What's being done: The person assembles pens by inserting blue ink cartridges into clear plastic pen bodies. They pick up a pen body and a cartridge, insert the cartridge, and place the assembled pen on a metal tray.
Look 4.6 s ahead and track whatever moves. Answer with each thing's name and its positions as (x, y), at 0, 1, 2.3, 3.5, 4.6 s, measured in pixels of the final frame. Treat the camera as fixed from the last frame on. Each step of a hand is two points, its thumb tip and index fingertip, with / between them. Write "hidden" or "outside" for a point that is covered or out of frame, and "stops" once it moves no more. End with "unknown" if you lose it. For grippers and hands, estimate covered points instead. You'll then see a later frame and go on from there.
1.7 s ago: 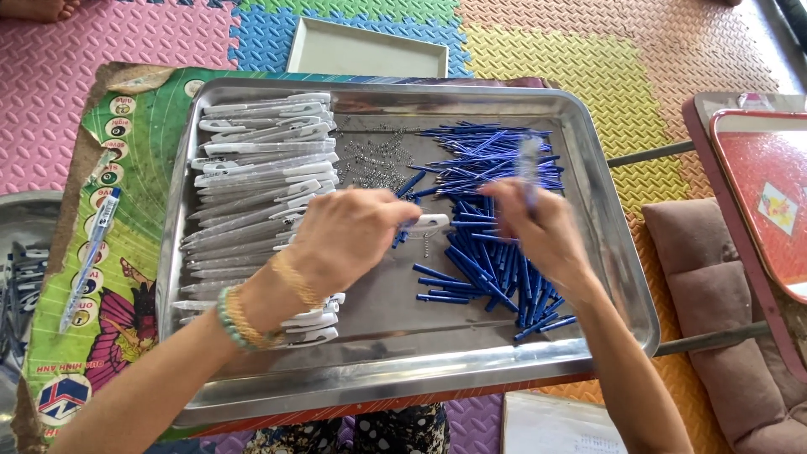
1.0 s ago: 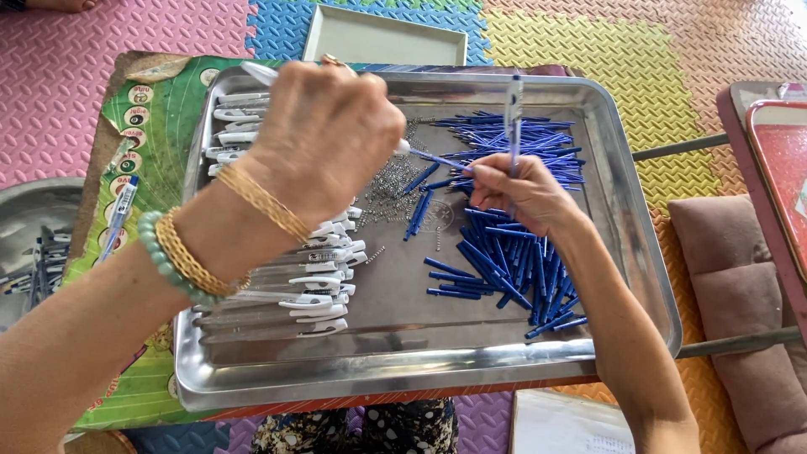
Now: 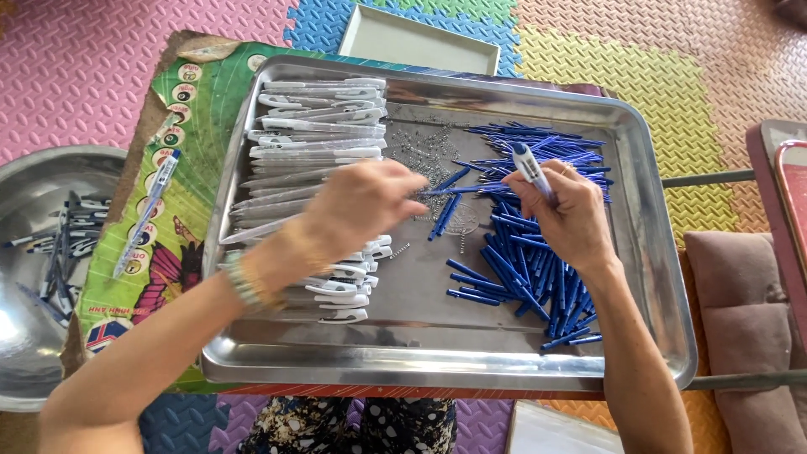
white and blue retractable pen: (537, 179) (586, 150) (572, 219) (586, 207) (555, 181)
clear pen body with white clip: (146, 214) (146, 214) (442, 224) (436, 237) (442, 242)
blue pen plunger: (175, 154) (175, 154) (473, 149) (485, 174) hidden
left hand: (421, 201)/(418, 191) (330, 201)/(345, 151) (448, 223)/(458, 201) (451, 235)/(460, 213) (446, 247)/(469, 220)
right hand: (514, 180)/(512, 194) (570, 162)/(569, 143) (483, 213)/(493, 204) (518, 183)/(503, 190) (529, 193)/(508, 194)

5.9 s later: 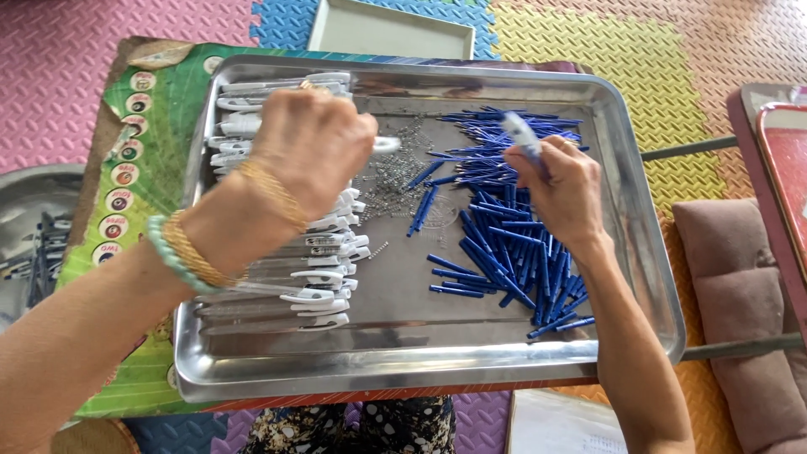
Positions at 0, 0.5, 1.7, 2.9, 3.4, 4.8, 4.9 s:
white and blue retractable pen: (530, 146) (524, 143) (538, 153) (538, 157) (539, 158) (540, 213) (543, 216)
clear pen body with white clip: (330, 141) (259, 176) (266, 203) stops
clear pen body with white clip: hidden hidden hidden (166, 178) (165, 199) (392, 213) (402, 220)
clear pen body with white clip: hidden hidden hidden hidden (161, 305) (122, 309) (122, 309)
blue pen plunger: hidden hidden hidden hidden hidden (402, 131) (416, 142)
left hand: (340, 150)/(332, 146) (234, 148)/(199, 121) (166, 259)/(172, 230) (193, 208)/(199, 173) (171, 241)/(184, 210) (393, 229)/(409, 198) (404, 234)/(417, 198)
right hand: (510, 159)/(516, 162) (501, 157)/(501, 157) (526, 170)/(522, 158) (524, 174)/(522, 162) (525, 176)/(524, 164) (447, 223)/(457, 212) (446, 219)/(459, 212)

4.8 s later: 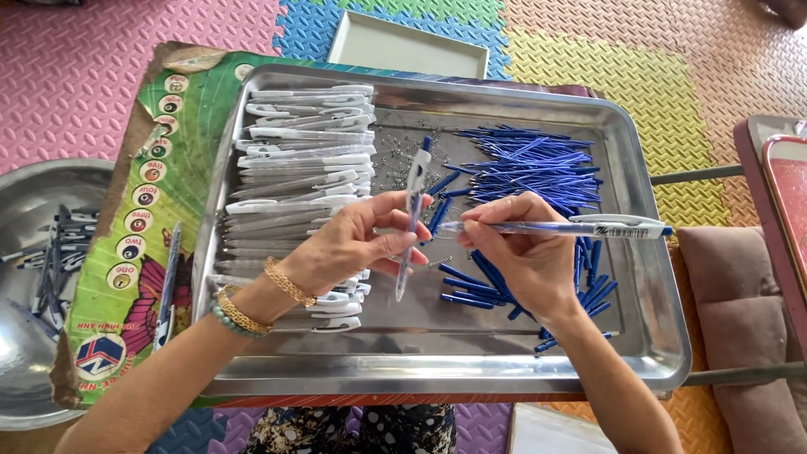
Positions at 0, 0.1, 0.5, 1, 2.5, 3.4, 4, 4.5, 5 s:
white and blue retractable pen: (557, 228) (561, 231) (555, 236) (539, 243) (587, 190) (515, 205) (547, 176) (561, 175) (577, 159)
clear pen body with white clip: (412, 221) (422, 228) (433, 237) (425, 241) (434, 225) (356, 144) (291, 345) (302, 343) (302, 343)
thin blue ink cartridge: hidden hidden hidden hidden hidden (485, 197) (476, 184) (481, 195) hidden
blue pen plunger: (427, 144) (439, 155) (453, 170) (450, 177) hidden hidden hidden hidden hidden
left hand: (413, 236)/(429, 208) (423, 242)/(437, 208) (440, 246)/(448, 210) (439, 251)/(441, 222) (436, 224)/(448, 220) (366, 150)/(349, 151) (295, 354)/(308, 322) (414, 220)/(403, 227) (160, 236)/(156, 198)
right hand: (467, 233)/(477, 223) (466, 229)/(478, 223) (458, 226)/(469, 219) (447, 229)/(457, 230) (548, 196)/(519, 195) (537, 196)/(516, 176) (520, 179)/(510, 181) (530, 181)/(523, 184) (567, 163)/(572, 148)

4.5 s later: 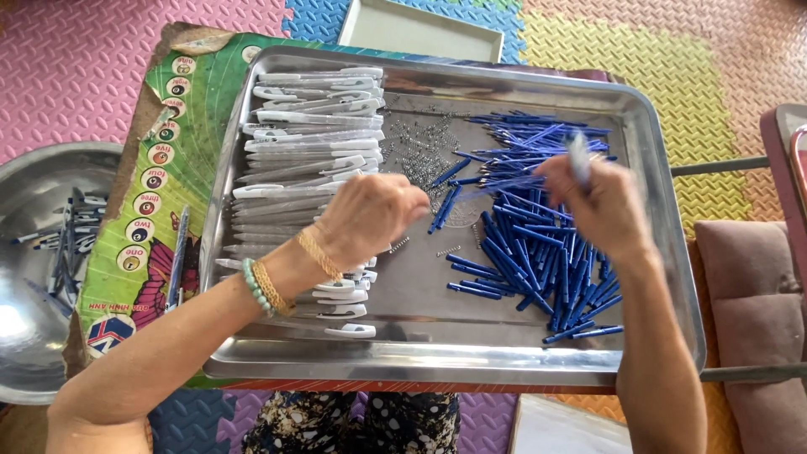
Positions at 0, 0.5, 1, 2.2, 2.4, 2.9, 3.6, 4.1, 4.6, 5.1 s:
white and blue retractable pen: (580, 166) (597, 151) (640, 157) (584, 208) (562, 228) (544, 236) (476, 321) (541, 165) (606, 210) (580, 132)
clear pen body with white clip: (177, 267) (177, 267) (108, 268) (424, 242) (421, 234) (421, 235) (414, 240) (423, 264) (414, 258) (417, 223)
thin blue ink cartridge: hidden hidden hidden hidden hidden hidden hidden hidden (479, 212) (494, 186)
blue pen plunger: (162, 356) (162, 356) hidden (460, 170) (450, 161) (445, 164) (445, 167) (481, 206) hidden hidden
left hand: (424, 211)/(413, 218) (167, 224)/(163, 184) (155, 252)/(156, 234) (438, 244)/(448, 217) (434, 239)/(441, 207) (439, 238)/(442, 212) (436, 237)/(434, 215) (445, 268)/(457, 248) (429, 263)/(443, 243) (419, 231)/(435, 213)
right hand: (547, 172)/(539, 176) (586, 154)/(592, 138) (598, 147)/(570, 160) (549, 188)/(482, 200) (468, 218)/(462, 229) (449, 228)/(459, 217) (435, 243)/(438, 246) (493, 180)/(479, 200) (584, 221)/(575, 221) (538, 162)/(526, 175)

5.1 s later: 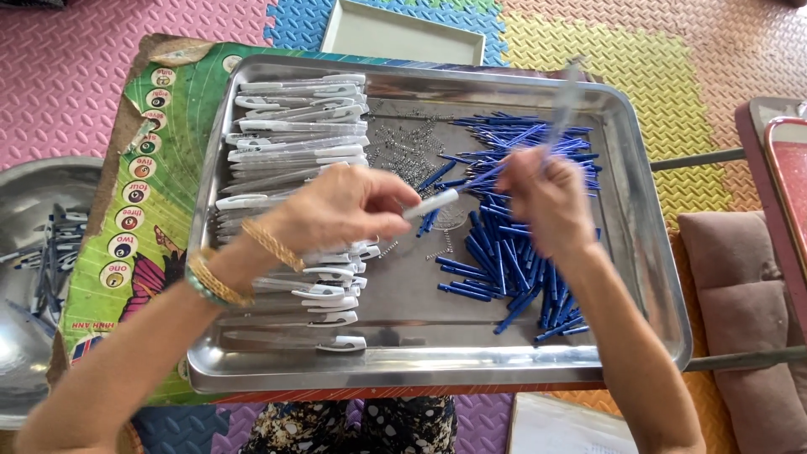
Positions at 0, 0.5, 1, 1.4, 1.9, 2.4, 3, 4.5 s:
white and blue retractable pen: (557, 126) (580, 147) (613, 122) (640, 110) (597, 116) (583, 127) (573, 126) (565, 124)
clear pen body with white clip: (397, 218) (391, 129) (276, 244) hidden hidden hidden hidden hidden
thin blue ink cartridge: (477, 182) (490, 164) (514, 158) (551, 157) hidden hidden hidden hidden
left hand: (404, 228)/(419, 211) (395, 164)/(401, 155) (313, 258)/(321, 246) (268, 265)/(292, 239) (195, 209)/(200, 185) (216, 205)/(196, 158) (228, 203)/(204, 161) (240, 405)/(188, 299)
right hand: (518, 157)/(508, 170) (549, 146)/(539, 151) (564, 132)/(551, 144) (593, 124)/(580, 136) (576, 127)/(578, 118) (567, 143)/(568, 131) (557, 146)/(555, 140) (544, 142)/(542, 136)

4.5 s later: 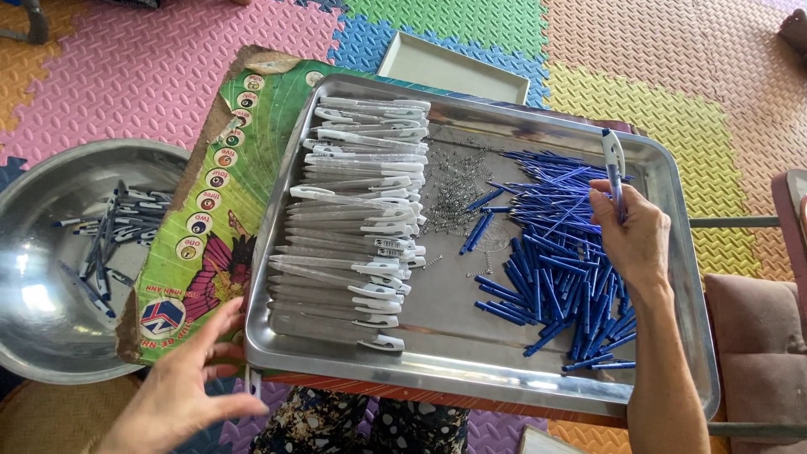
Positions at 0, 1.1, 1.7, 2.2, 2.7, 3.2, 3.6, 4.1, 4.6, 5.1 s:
white and blue retractable pen: (615, 179) (590, 186) (611, 211) (603, 225) (581, 246) (505, 323) (569, 197) (622, 216) (555, 197) (589, 189)
clear pen body with white clip: (252, 376) (174, 210) (337, 143) (461, 242) (458, 240) (449, 244) (453, 272) (442, 263) (473, 177) (411, 140)
blue pen plunger: hidden (119, 211) (304, 55) (481, 170) (479, 178) (479, 179) (509, 220) hidden hidden hidden
left hand: (269, 405)/(235, 294) (233, 208)/(211, 221) (353, 172)/(367, 154) (470, 245)/(480, 215) (471, 248)/(476, 215) (467, 250)/(469, 224) (473, 275)/(487, 254) (452, 266)/(467, 246) (495, 203)/(498, 201) (433, 171)/(424, 159)
right hand: (593, 193)/(591, 187) (564, 203)/(565, 217) (562, 198)/(532, 217) (502, 216)/(515, 211) (481, 231)/(494, 225) (466, 256)/(466, 258) (509, 209)/(501, 216) (598, 222)/(597, 241) (527, 198)/(499, 197) (549, 209)/(545, 213)

